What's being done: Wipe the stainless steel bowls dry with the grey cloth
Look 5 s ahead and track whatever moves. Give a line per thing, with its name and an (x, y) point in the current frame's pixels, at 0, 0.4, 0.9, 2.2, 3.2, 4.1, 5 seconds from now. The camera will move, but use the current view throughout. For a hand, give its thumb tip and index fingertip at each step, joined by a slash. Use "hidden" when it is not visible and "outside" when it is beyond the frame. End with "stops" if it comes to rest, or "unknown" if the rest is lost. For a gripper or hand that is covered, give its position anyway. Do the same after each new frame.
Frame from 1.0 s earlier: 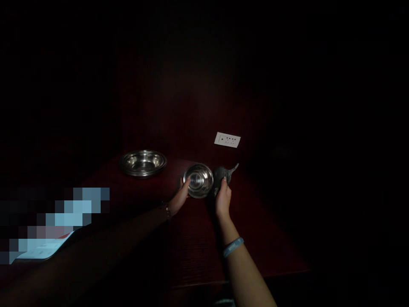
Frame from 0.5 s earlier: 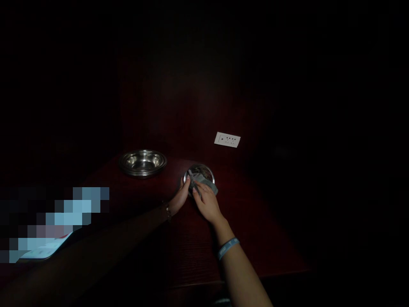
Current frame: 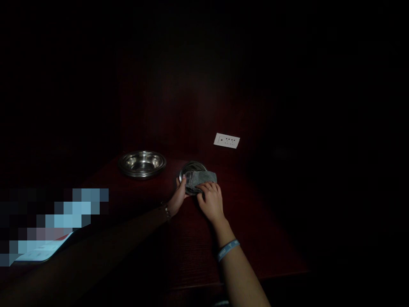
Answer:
small stainless steel bowl: (193, 177) (195, 179) (198, 181) (199, 184) hidden (187, 214) (188, 220)
grey cloth: (201, 180) (202, 181) (196, 188) (232, 179) (199, 184) (235, 201) hidden
left hand: (185, 175)/(185, 172) (186, 176)/(186, 174) (190, 176)/(189, 175) (191, 176)/(195, 179) unknown
right hand: (200, 192)/(194, 188) (198, 191)/(193, 186) (199, 186)/(194, 185) (243, 181)/(239, 174) (192, 200)/(187, 188) (241, 216)/(235, 197) unknown

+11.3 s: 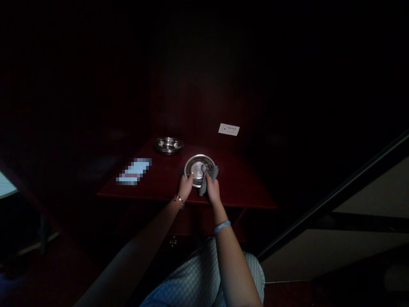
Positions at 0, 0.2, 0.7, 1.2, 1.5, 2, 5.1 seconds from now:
small stainless steel bowl: (199, 171) (200, 170) (200, 172) (200, 172) (199, 172) (199, 172) (208, 160)
grey cloth: (209, 176) (209, 176) (210, 176) (210, 177) (209, 176) (209, 177) (215, 161)
right hand: (207, 174)/(203, 178) (207, 174)/(203, 177) (207, 173)/(204, 175) (207, 174)/(203, 176) (206, 174)/(203, 176) (205, 174)/(203, 177) (212, 158)/(212, 160)

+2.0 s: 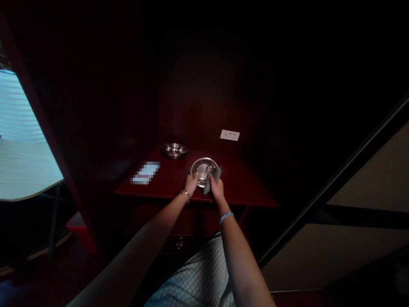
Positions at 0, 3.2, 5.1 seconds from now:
small stainless steel bowl: (204, 172) (211, 162) hidden
grey cloth: (213, 177) (218, 163) (217, 163)
right hand: (210, 174)/(207, 177) (215, 160)/(215, 163) (219, 164)/(215, 162)

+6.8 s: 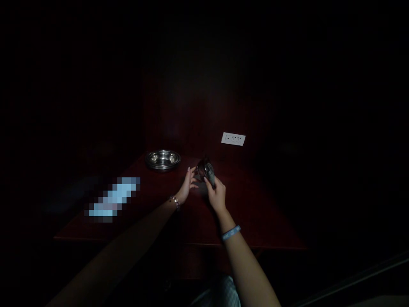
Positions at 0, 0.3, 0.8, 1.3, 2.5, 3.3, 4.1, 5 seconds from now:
small stainless steel bowl: (204, 171) (208, 177) (204, 180) (204, 183) (200, 177) hidden (200, 180) (200, 182)
grey cloth: (210, 177) (223, 173) (222, 174) (219, 171) (197, 179) (214, 174) (213, 177) (215, 184)
left hand: (190, 168)/(198, 166) (189, 168)/(198, 169) (192, 171)/(195, 168) (196, 170)/(205, 172) (190, 171)/(197, 167) unknown
right hand: (205, 179)/(203, 176) (219, 171)/(213, 170) (218, 174)/(215, 175) (217, 178)/(217, 169) (191, 193)/(185, 184) (214, 180)/(211, 177) (207, 185)/(200, 175) (210, 184)/(204, 178)

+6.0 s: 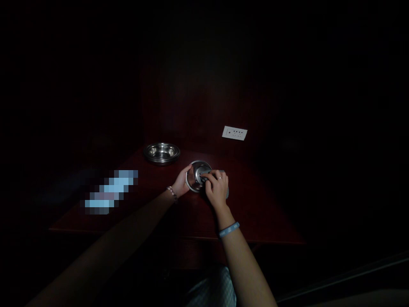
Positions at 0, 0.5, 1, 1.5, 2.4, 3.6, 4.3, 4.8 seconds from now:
small stainless steel bowl: (199, 176) (199, 176) (200, 176) (194, 169) (203, 162) (204, 176) (240, 169) (242, 167)
grey cloth: (214, 179) (209, 176) (211, 170) (207, 172) (204, 187) (204, 192) stops
left hand: (192, 165)/(197, 163) (192, 165)/(196, 164) (194, 165)/(199, 164) (184, 159)/(191, 157) (201, 169)/(203, 172) (211, 188)/(210, 187) (209, 185)/(213, 173) (212, 189)/(215, 183)
right hand: (209, 179)/(201, 175) (205, 180)/(199, 174) (210, 174)/(207, 164) (204, 180)/(198, 169) (212, 178)/(210, 178) (220, 171)/(218, 168) (248, 170)/(248, 172) (248, 165)/(247, 167)

